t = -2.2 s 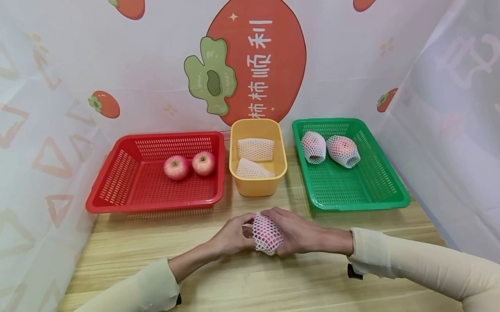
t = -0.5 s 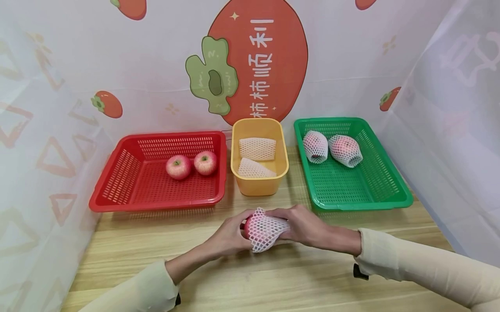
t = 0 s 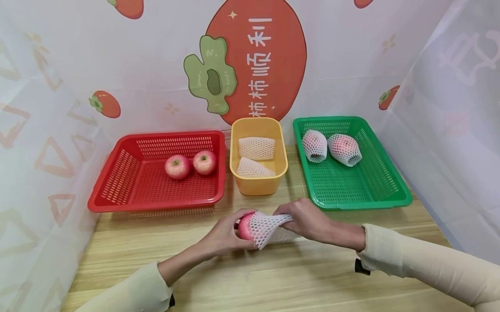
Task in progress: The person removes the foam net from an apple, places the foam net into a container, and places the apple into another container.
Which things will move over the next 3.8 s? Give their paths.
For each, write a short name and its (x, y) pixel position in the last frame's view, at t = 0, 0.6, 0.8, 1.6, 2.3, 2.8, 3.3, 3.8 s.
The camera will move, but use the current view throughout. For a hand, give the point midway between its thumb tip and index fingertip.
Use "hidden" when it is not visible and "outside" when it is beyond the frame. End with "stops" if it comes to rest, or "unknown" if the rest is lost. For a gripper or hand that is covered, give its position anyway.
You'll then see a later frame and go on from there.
red apple: (251, 228) (246, 228) (243, 227) (228, 211) (204, 189) (185, 175) (163, 158) (151, 149)
white foam net: (272, 229) (275, 219) (275, 213) (265, 156) (259, 142) (254, 144) (252, 145) (258, 149)
left hand: (254, 229) (247, 228) (245, 227) (230, 210) (202, 185) (182, 170) (159, 150) (152, 142)
right hand: (272, 224) (278, 215) (279, 207) (268, 151) (258, 135) (254, 137) (251, 141) (264, 128)

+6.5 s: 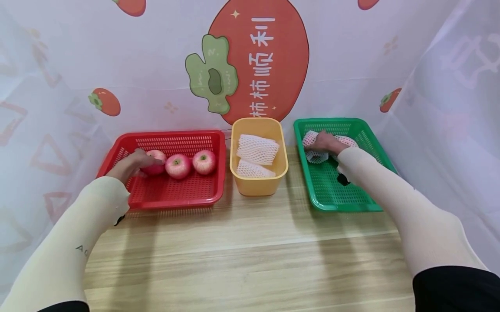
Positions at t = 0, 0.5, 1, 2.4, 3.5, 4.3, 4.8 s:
red apple: (313, 143) (314, 143) (320, 136) (329, 137) (305, 179) (286, 210) (277, 223)
white foam net: (315, 147) (315, 147) (320, 140) (329, 141) (306, 183) (285, 213) (274, 225)
right hand: (311, 142) (311, 140) (316, 135) (325, 137) (300, 181) (281, 212) (273, 225)

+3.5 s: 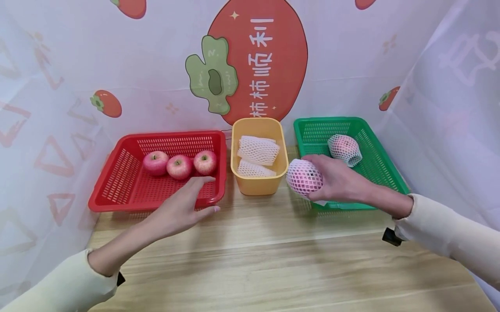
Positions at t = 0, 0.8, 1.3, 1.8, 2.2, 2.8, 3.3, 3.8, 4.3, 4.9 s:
red apple: (305, 177) (287, 208) (278, 222) (276, 225) (274, 226) (272, 227) (270, 226) (264, 227) (260, 225) (253, 225)
white foam net: (305, 179) (286, 209) (276, 222) (275, 226) (273, 227) (271, 227) (271, 227) (271, 228) (271, 227) (279, 224)
left hand: (211, 195) (233, 217) (239, 224) (245, 225) (254, 222) (259, 225) (262, 228) (263, 230) (261, 227) (257, 226)
right hand: (301, 179) (282, 211) (274, 224) (273, 226) (271, 227) (268, 227) (266, 224) (264, 226) (268, 223) (279, 216)

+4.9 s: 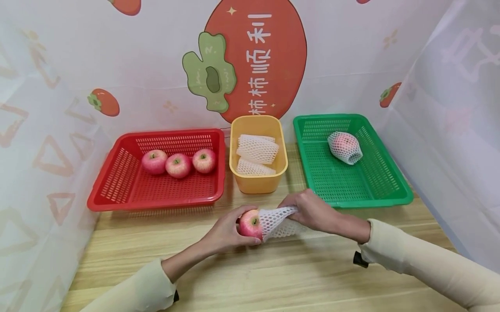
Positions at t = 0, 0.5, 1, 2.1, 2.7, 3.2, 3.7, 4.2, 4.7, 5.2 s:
red apple: (252, 224) (249, 224) (242, 216) (196, 182) (160, 169) (149, 174) (147, 178) (144, 179) stops
white foam net: (278, 223) (281, 183) (267, 143) (255, 117) (256, 126) (255, 136) stops
left hand: (255, 225) (249, 223) (243, 216) (193, 177) (157, 163) (145, 168) (142, 172) (140, 176) (145, 182) (143, 184)
right hand: (278, 214) (280, 176) (268, 136) (254, 111) (252, 118) (252, 130) (258, 119) (307, 110) (340, 131) (340, 143)

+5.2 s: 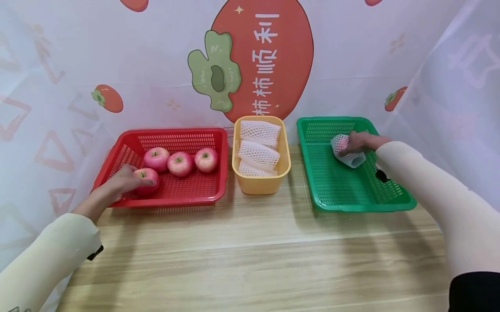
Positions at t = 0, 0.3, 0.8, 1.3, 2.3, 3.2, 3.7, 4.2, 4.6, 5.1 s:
red apple: (346, 147) (346, 147) (346, 147) (349, 140) (350, 135) (327, 156) (315, 176) (309, 191) (300, 205) (290, 222)
white foam net: (348, 151) (347, 150) (347, 151) (351, 144) (352, 139) (326, 158) (312, 177) (305, 192) (297, 206) (287, 224)
left hand: (144, 182) (143, 183) (140, 180) (135, 174) (167, 164) (197, 179) (213, 189) (226, 199) (235, 210) (243, 221)
right hand: (343, 145) (343, 143) (343, 143) (348, 139) (344, 133) (319, 156) (307, 176) (299, 192) (290, 207) (280, 223)

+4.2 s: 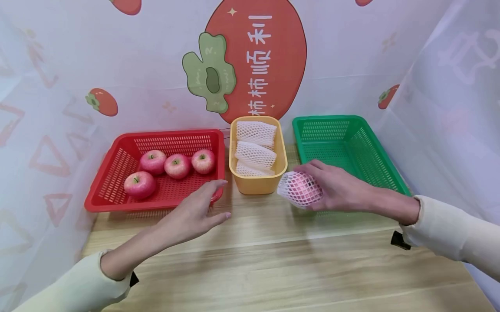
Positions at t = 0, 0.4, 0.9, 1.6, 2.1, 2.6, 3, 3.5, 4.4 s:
red apple: (303, 188) (295, 203) (286, 220) (279, 228) (277, 232) (275, 233) (273, 232) (267, 231) (259, 229)
white foam net: (299, 189) (292, 203) (283, 222) (276, 229) (274, 233) (274, 234) (273, 233) (272, 235) (275, 231)
left hand: (224, 200) (233, 211) (241, 221) (251, 228) (255, 231) (259, 234) (261, 233) (266, 233) (258, 230)
right hand: (296, 190) (287, 205) (278, 222) (272, 229) (271, 233) (269, 235) (266, 232) (264, 231) (277, 227)

